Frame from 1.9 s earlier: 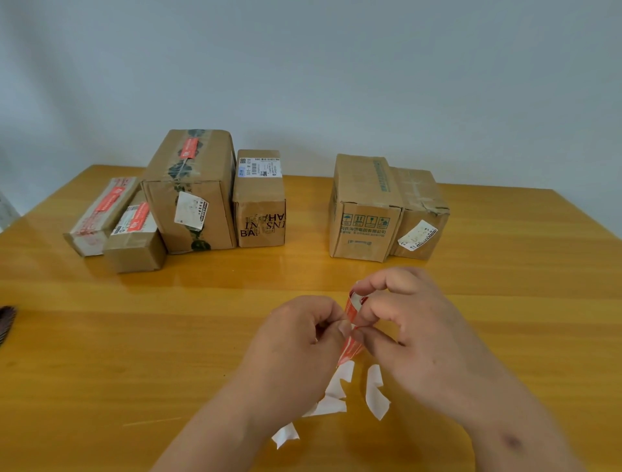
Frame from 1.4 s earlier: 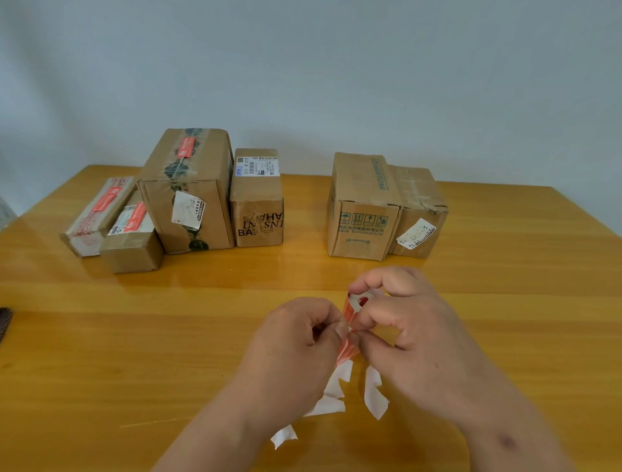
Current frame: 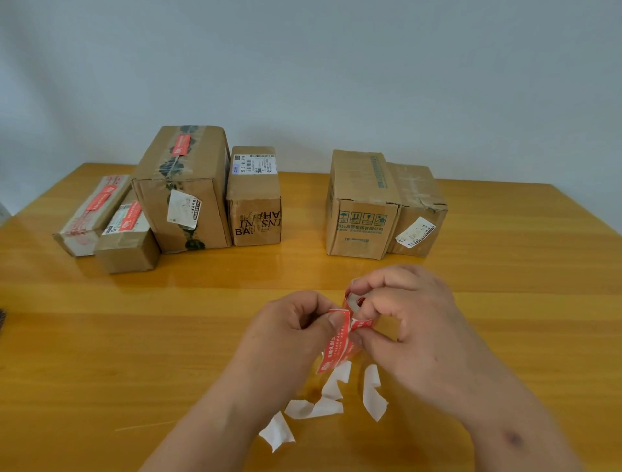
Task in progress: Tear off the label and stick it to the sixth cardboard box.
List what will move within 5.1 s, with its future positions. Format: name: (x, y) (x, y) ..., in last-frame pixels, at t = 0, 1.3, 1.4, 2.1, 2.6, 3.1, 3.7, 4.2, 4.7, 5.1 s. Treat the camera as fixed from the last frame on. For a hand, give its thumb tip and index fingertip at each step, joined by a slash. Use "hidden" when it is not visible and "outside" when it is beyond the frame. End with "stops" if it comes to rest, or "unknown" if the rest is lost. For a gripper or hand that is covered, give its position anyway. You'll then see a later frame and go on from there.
roll of red labels: (356, 311) (359, 312) (358, 312) (365, 310) (366, 318) (366, 323) (370, 327) (360, 315) (348, 346) (348, 346)
red label sticker: (335, 341) (337, 333) (337, 333) (340, 327) (339, 323) (344, 318) (340, 310) (319, 298) (335, 306) (346, 299)
left hand: (343, 305)/(353, 325) (335, 305)/(342, 326) (334, 303)/(340, 323) (344, 311)/(348, 327) (343, 307)/(348, 322) (351, 331)/(352, 332) (341, 310)/(338, 321) (317, 300)/(316, 310) (335, 313)/(329, 317) (311, 335)/(323, 342)
right hand: (343, 337)/(354, 329) (341, 337)/(352, 336) (341, 338)/(351, 337) (335, 355)/(349, 330) (334, 347)/(345, 338) (337, 347)/(342, 338) (337, 348)/(347, 340) (344, 355)/(350, 347) (328, 285)/(331, 251) (347, 277)/(350, 262)

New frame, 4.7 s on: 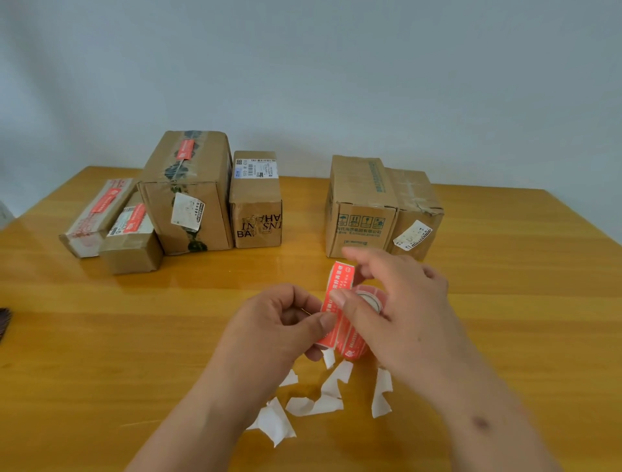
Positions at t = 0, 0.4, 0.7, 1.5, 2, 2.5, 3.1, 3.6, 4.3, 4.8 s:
red label sticker: (335, 304) (346, 297) (342, 300) (334, 306) (302, 317) (304, 319) (312, 320) (316, 325) (320, 318) (320, 319)
left hand: (334, 311)/(329, 315) (312, 332)/(323, 338) (306, 326)/(319, 342) (306, 326)/(318, 347) (302, 311)/(312, 331) (304, 315)/(312, 332) (313, 317)/(316, 335) (319, 318)/(320, 345) (322, 317)/(328, 336) (319, 316)/(328, 333)
right hand: (329, 284)/(331, 252) (347, 276)/(349, 262) (343, 277)/(345, 267) (338, 284)/(345, 248) (308, 319)/(303, 334) (307, 322)/(305, 338) (319, 320)/(317, 337) (321, 324)/(324, 346) (324, 314)/(316, 329) (323, 314)/(316, 328)

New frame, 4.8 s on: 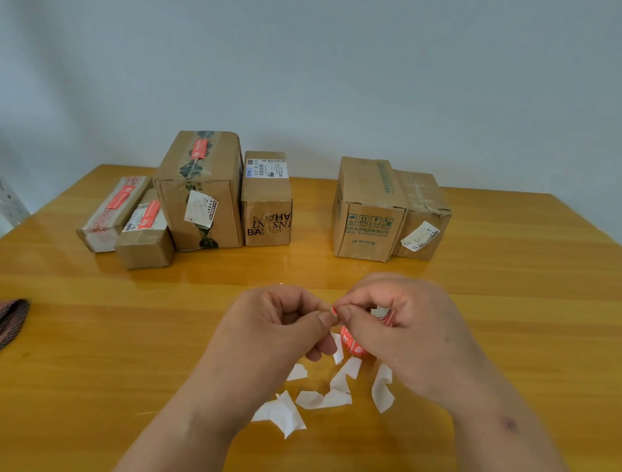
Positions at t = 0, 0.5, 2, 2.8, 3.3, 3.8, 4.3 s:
red label sticker: (333, 312) (335, 316) (346, 284) (314, 272) (320, 246) (387, 174) (317, 202)
HYNAUT cardboard box: (369, 208) (369, 208) (369, 208) (369, 208) (369, 208) (369, 208) (309, 229)
left hand: (332, 310)/(341, 326) (337, 308)/(343, 334) (343, 314)/(339, 286) (307, 264)/(311, 266) (294, 224)/(300, 255) (340, 197)/(331, 188) (273, 191)/(260, 204)
right hand: (336, 308)/(329, 322) (338, 317)/(339, 334) (372, 281)/(367, 304) (324, 286)/(321, 297) (341, 257)/(333, 271) (389, 196)/(386, 194) (329, 226)/(326, 234)

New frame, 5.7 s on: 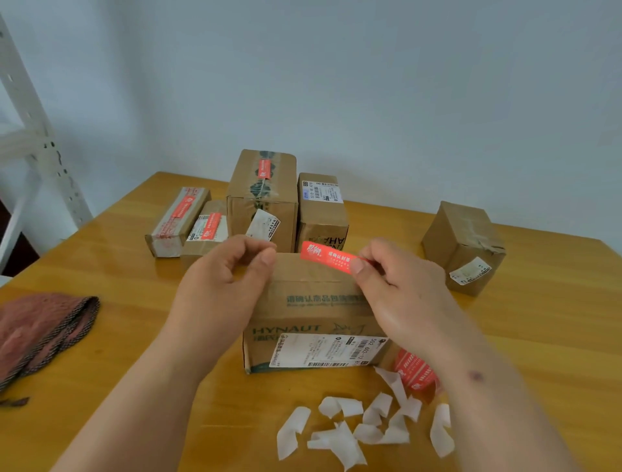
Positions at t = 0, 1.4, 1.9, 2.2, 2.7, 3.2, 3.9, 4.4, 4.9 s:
red label sticker: (328, 257) (325, 257) (321, 271) (321, 279) (318, 282) (320, 284) (321, 284) (319, 285) hidden
left hand: (270, 246)/(279, 252) (296, 233)/(294, 259) (297, 247)/(288, 274) (300, 256)/(288, 274) (305, 259)/(293, 272) (291, 250)/(284, 240) (281, 266)/(285, 243) (263, 241)/(269, 260) (234, 242)/(243, 258)
right hand: (354, 256)/(355, 277) (354, 239)/(349, 227) (339, 253)/(339, 250) (340, 258)/(334, 253) (333, 259)/(335, 250) (349, 255)/(351, 241) (352, 260)/(349, 242) (352, 251)/(367, 245) (367, 251)/(375, 257)

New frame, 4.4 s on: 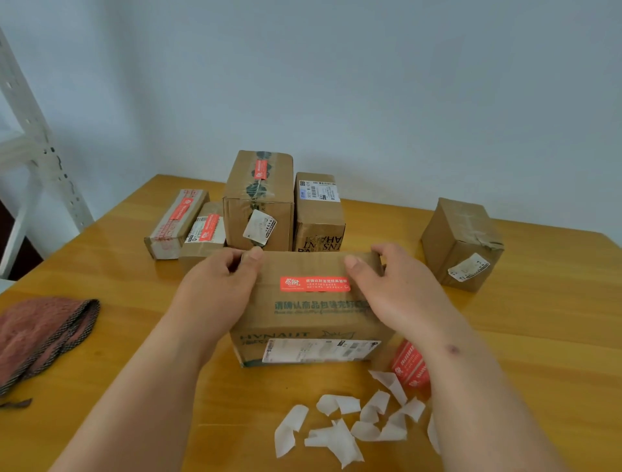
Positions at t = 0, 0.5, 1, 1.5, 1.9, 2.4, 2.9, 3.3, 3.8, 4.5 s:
roll of red labels: (412, 364) (412, 364) (412, 364) (412, 364) (433, 347) (437, 357) (437, 358) (437, 359) (435, 364) (447, 357)
HYNAUT cardboard box: (311, 307) (305, 305) (321, 329) (342, 335) stops
left hand: (258, 241)/(264, 260) (228, 243)/(239, 259) (257, 278)/(257, 240) (402, 337)/(416, 321) (442, 377)/(449, 362) (435, 353)/(435, 368) (445, 351)/(442, 376) (431, 352)/(435, 386) (429, 347)/(432, 384) (450, 343)/(437, 367)
right hand: (347, 249)/(363, 244) (361, 249)/(371, 255) (431, 289)/(414, 283) (457, 373)/(454, 362) (440, 373)/(457, 378) (433, 368)/(449, 374) (428, 367)/(447, 372) (423, 374)/(448, 381) (421, 373)/(447, 382) (428, 379)/(449, 377)

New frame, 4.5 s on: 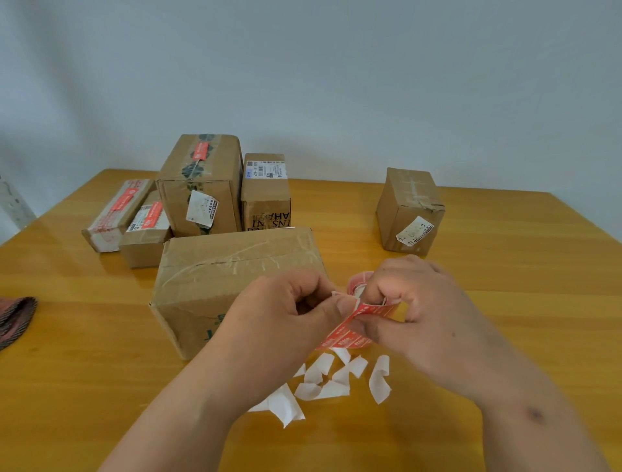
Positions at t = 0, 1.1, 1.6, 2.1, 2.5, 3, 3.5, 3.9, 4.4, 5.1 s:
roll of red labels: (363, 307) (362, 311) (364, 313) (365, 315) (362, 313) (363, 310) (356, 329) stops
red label sticker: (335, 316) (328, 319) (333, 311) (335, 307) (327, 301) (321, 291) (308, 286) (321, 307) (306, 321) (324, 299)
left hand: (357, 290)/(350, 315) (343, 285)/(338, 311) (350, 298)/(339, 318) (350, 306)/(343, 319) (336, 292)/(332, 312) (328, 283)/(330, 299) (320, 281)/(322, 294) (338, 299)/(334, 305) (331, 294)/(321, 276) (331, 291)/(341, 293)
right hand: (344, 328)/(366, 324) (329, 332)/(354, 330) (324, 333)/(350, 323) (321, 336)/(334, 325) (328, 332)/(352, 337) (334, 346)/(349, 339) (338, 281)/(357, 217) (338, 274)/(344, 289) (341, 287)/(339, 312) (336, 288)/(334, 311)

